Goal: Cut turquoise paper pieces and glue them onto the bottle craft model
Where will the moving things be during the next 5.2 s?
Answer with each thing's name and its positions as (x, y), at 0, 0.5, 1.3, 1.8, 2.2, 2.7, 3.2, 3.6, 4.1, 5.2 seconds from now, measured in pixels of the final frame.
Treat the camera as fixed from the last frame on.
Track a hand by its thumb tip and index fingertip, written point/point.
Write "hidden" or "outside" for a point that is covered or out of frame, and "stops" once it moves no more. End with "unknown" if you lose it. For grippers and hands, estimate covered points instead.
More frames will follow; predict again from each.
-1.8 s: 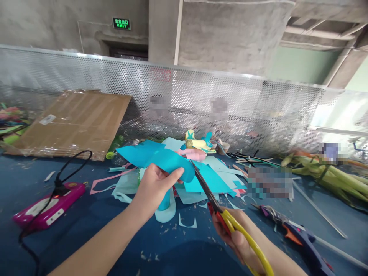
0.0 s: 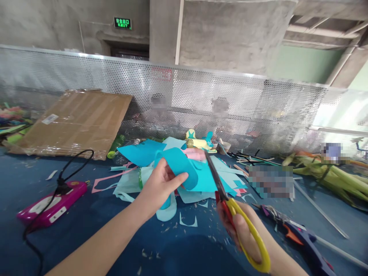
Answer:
scissors with yellow and red handles: (227, 204) (247, 188) (223, 209) (220, 213) (220, 213) (220, 213) (218, 214) (216, 213) (215, 215) (224, 184)
turquoise paper strip with rounded end: (179, 164) (208, 210) (183, 170) (180, 191) (179, 192) (177, 194) (174, 197) (173, 198) (172, 200) (191, 210)
left hand: (191, 173)/(185, 160) (204, 241)/(213, 197) (186, 173)/(185, 179) (194, 183)/(190, 189) (194, 185)/(192, 189) (195, 185)/(190, 192) (192, 186)/(191, 190) (191, 186)/(187, 191) (192, 192)/(188, 195) (197, 198)/(189, 197)
right hand: (234, 212)/(222, 222) (219, 192)/(230, 193) (222, 223)/(218, 231) (220, 230)/(218, 232) (221, 231)/(217, 232) (220, 231)/(217, 233) (220, 232)/(225, 238) (213, 226)/(226, 233) (213, 230)/(226, 235) (223, 191)/(227, 188)

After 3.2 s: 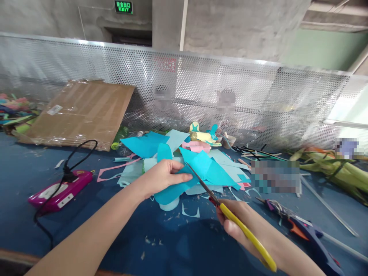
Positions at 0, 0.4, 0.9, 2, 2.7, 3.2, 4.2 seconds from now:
scissors with yellow and red handles: (221, 206) (219, 205) (218, 207) (227, 178) (237, 189) stops
turquoise paper strip with rounded end: (176, 188) (175, 190) (174, 192) (197, 203) (194, 182) (196, 199) (212, 228)
paper-covered green bottle airplane model: (156, 163) (156, 163) (156, 163) (156, 163) (156, 163) (169, 168) (170, 168)
left hand: (195, 178)/(194, 182) (194, 178)/(190, 182) (194, 184)/(190, 187) (200, 190)/(191, 189) (189, 169)/(185, 167) (152, 175)/(166, 162) (171, 165)/(162, 147)
right hand: (223, 224)/(226, 229) (216, 218)/(228, 225) (216, 222)/(227, 226) (226, 184)/(230, 181) (195, 174)/(198, 177) (197, 187)/(194, 181) (207, 210)/(199, 203)

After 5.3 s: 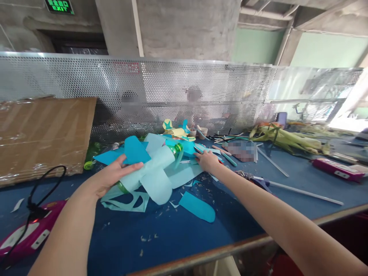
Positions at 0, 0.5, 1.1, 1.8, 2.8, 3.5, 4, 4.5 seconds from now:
scissors with yellow and red handles: (209, 153) (208, 163) stops
dark blue hot glue gun: (260, 182) (259, 185) (259, 180) (204, 187) (187, 190) (193, 188) (197, 189) (189, 194)
right hand: (196, 162)/(197, 156) (252, 178)/(264, 187) (257, 184)/(264, 191) (199, 196)/(199, 192) (186, 206)/(190, 183) (192, 202)/(197, 181) (193, 198)/(197, 201) (182, 201)/(189, 210)

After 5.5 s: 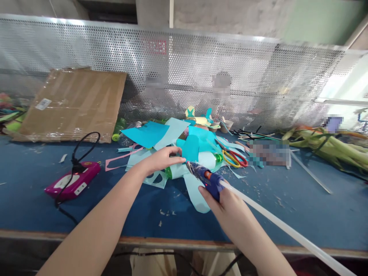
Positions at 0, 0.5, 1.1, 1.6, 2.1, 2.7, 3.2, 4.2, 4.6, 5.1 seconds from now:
turquoise paper strip with rounded end: (219, 201) (219, 201) (219, 201) (219, 201) (219, 201) (223, 200) (226, 190) (194, 173) stops
dark blue hot glue gun: (210, 181) (219, 178) (235, 176) (281, 177) (282, 183) (283, 190) stops
left hand: (187, 160)/(187, 158) (187, 160)/(184, 158) (187, 160)/(184, 159) (187, 158)/(182, 158) (182, 154)/(178, 155) (185, 154)/(179, 157) (186, 155)/(178, 158) (187, 159)/(184, 157) stops
right hand: (203, 186)/(203, 185) (211, 186)/(210, 186) (220, 183)/(222, 195) (268, 178)/(266, 189) unknown

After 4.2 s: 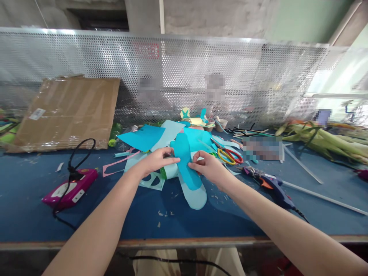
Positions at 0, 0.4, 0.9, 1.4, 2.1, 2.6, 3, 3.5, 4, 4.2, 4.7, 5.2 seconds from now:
turquoise paper strip with rounded end: (189, 173) (189, 174) (189, 174) (189, 177) (189, 171) (187, 177) (188, 181) stops
left hand: (182, 160)/(180, 158) (183, 163)/(180, 160) (183, 162)/(181, 158) (182, 161)/(184, 155) (183, 159)/(181, 159) (177, 154)/(177, 152) (170, 149)/(171, 139) (175, 153)/(172, 153) (169, 137)/(175, 148) (172, 139)/(178, 145) (175, 142)/(171, 135) (179, 151)/(177, 148)
right hand: (186, 164)/(195, 163) (187, 165)/(191, 164) (191, 164)/(188, 164) (194, 164)/(186, 161) (198, 169)/(185, 163) (201, 161)/(196, 157) (194, 164)/(192, 160) (193, 164)/(194, 162) (197, 163)/(196, 160) (196, 164)/(195, 160) (195, 163)/(193, 160) (197, 165)/(190, 163)

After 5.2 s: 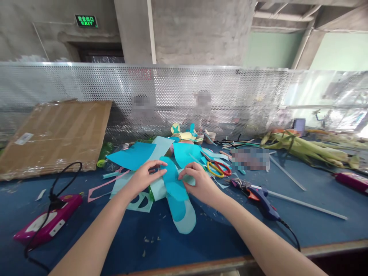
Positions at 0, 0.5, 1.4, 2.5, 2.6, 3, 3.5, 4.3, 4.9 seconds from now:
turquoise paper strip with rounded end: (176, 200) (176, 200) (176, 200) (169, 159) (168, 157) (164, 152) (155, 142) (174, 169) (177, 170)
paper-covered green bottle airplane model: (173, 183) (172, 184) (173, 184) (166, 155) (165, 154) (164, 153) (156, 147) (168, 165) (170, 161)
left hand: (168, 170)/(167, 166) (168, 170)/(167, 164) (161, 161)/(157, 165) (156, 161)/(148, 155) (155, 161)/(146, 154) (153, 158)/(147, 157) (147, 153)/(141, 153) (163, 173)/(153, 158) (165, 172)/(153, 154)
right hand: (187, 182)/(179, 181) (183, 178)/(180, 175) (197, 172)/(197, 169) (204, 162)/(208, 161) (199, 165)/(202, 164) (191, 183)/(189, 182) (189, 185)/(187, 187) (188, 186)/(188, 189) (188, 186)/(189, 190)

